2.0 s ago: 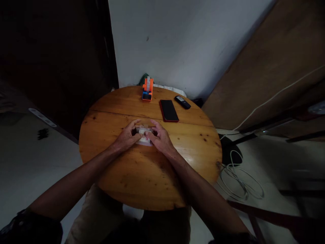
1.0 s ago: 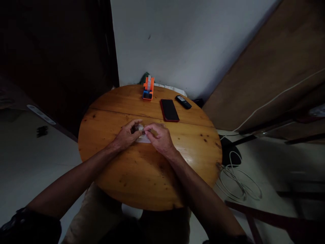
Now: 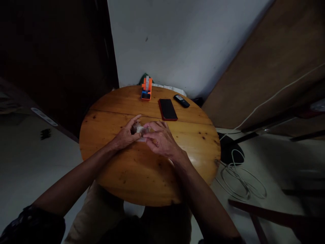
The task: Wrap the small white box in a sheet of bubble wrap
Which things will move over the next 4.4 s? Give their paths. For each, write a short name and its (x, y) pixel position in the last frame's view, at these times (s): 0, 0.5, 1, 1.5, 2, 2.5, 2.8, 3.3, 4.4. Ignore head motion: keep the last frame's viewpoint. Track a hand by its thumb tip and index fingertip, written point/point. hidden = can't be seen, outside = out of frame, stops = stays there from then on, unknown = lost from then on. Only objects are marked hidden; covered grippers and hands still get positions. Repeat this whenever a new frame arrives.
smartphone in a red case: (168, 109) (168, 109) (168, 109) (168, 109) (166, 107) (171, 114) (175, 119) stops
left hand: (142, 134)/(141, 116) (140, 132)/(140, 115) (139, 131)/(140, 129) (137, 131)/(140, 132) (132, 128)/(135, 126) (169, 125)/(167, 119) (170, 116)/(175, 116) (165, 119)/(168, 118) (166, 117)/(168, 115)
right hand: (148, 138)/(143, 139) (142, 137)/(142, 118) (141, 136)/(142, 119) (163, 120)/(167, 111) (161, 116)/(173, 109) unknown

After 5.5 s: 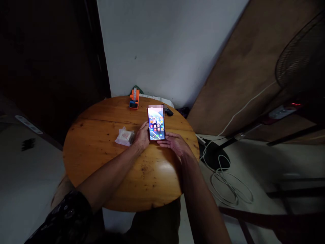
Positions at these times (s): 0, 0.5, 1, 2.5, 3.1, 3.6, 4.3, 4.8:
small white box with red logo: (125, 136) (125, 136) (125, 136) (125, 136) (125, 136) (125, 136) (124, 141) (121, 145)
left hand: (151, 120)/(151, 118) (151, 121)/(152, 120) (150, 120)/(151, 118) (153, 125)/(150, 119) (165, 134)/(165, 125) (120, 130)/(122, 125) (119, 130)/(118, 122) (123, 132)/(123, 135)
right hand: (162, 137)/(160, 135) (162, 137)/(160, 134) (162, 137)/(160, 133) (162, 135)/(163, 134) (166, 130)/(167, 124) (146, 132)/(146, 131) (133, 121)/(134, 118) (138, 117)/(140, 116)

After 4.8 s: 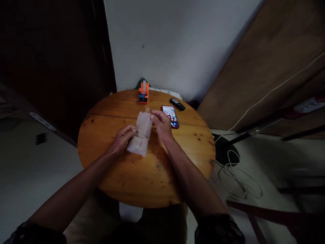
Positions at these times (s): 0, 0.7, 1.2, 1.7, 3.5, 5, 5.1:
small white box with red logo: (137, 144) (136, 141) (136, 141) (136, 141) (136, 141) (143, 136) (147, 135)
sheet of bubble wrap: (141, 134) (140, 129) (140, 131) (136, 132) (136, 141) (135, 138) (135, 138)
left hand: (137, 129)/(136, 133) (128, 125)/(130, 121) (135, 131)/(131, 125) (119, 124)/(117, 128) (123, 152)/(127, 151) (140, 156)/(137, 130) (140, 157)/(137, 130)
right hand: (151, 114)/(152, 112) (153, 122)/(152, 124) (151, 122)/(152, 126) (156, 122)/(155, 126) (147, 147)/(149, 150) (148, 140)/(145, 134) (152, 140)/(149, 133)

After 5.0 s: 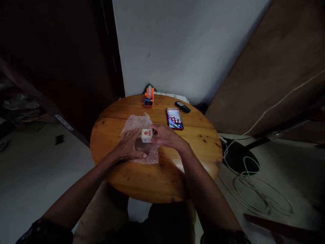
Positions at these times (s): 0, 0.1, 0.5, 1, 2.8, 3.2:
small white box with red logo: (147, 136) (151, 134) (182, 144) stops
sheet of bubble wrap: (141, 139) (141, 139) (141, 139) (137, 131) (143, 136) (143, 136)
right hand: (152, 140)/(149, 134) (156, 140)/(153, 133) (186, 148)/(185, 138) (133, 135)/(134, 134) (151, 131)/(153, 126) (153, 129)/(152, 126)

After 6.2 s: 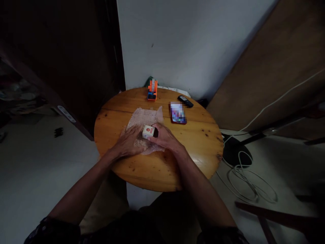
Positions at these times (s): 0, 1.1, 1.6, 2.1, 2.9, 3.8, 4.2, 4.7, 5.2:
sheet of bubble wrap: (144, 129) (144, 127) (147, 125) (149, 124) (149, 127) (150, 128) (148, 125) (145, 124) (144, 124)
right hand: (149, 138)/(150, 130) (151, 137)/(149, 130) (153, 129)/(151, 123) (152, 129)/(156, 132) (153, 133)/(156, 134) (157, 130)/(155, 128) (149, 135)/(146, 137) (145, 138)/(142, 134) (144, 138)/(142, 133)

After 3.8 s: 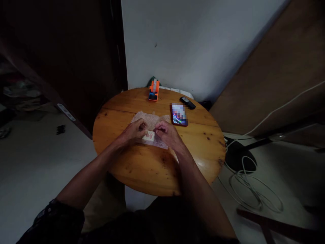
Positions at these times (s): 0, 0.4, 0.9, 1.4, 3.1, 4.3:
sheet of bubble wrap: (150, 129) (149, 126) (146, 126) (146, 125) (157, 130) (152, 126)
left hand: (146, 132)/(147, 130) (145, 131)/(146, 129) (132, 130)/(131, 125) (129, 134)/(125, 134) (150, 136)/(152, 136) (151, 138)/(155, 133)
right hand: (156, 131)/(155, 129) (148, 137)/(145, 139) (144, 140)/(141, 135) (143, 139)/(141, 134) (163, 138)/(172, 132) (153, 133)/(155, 126)

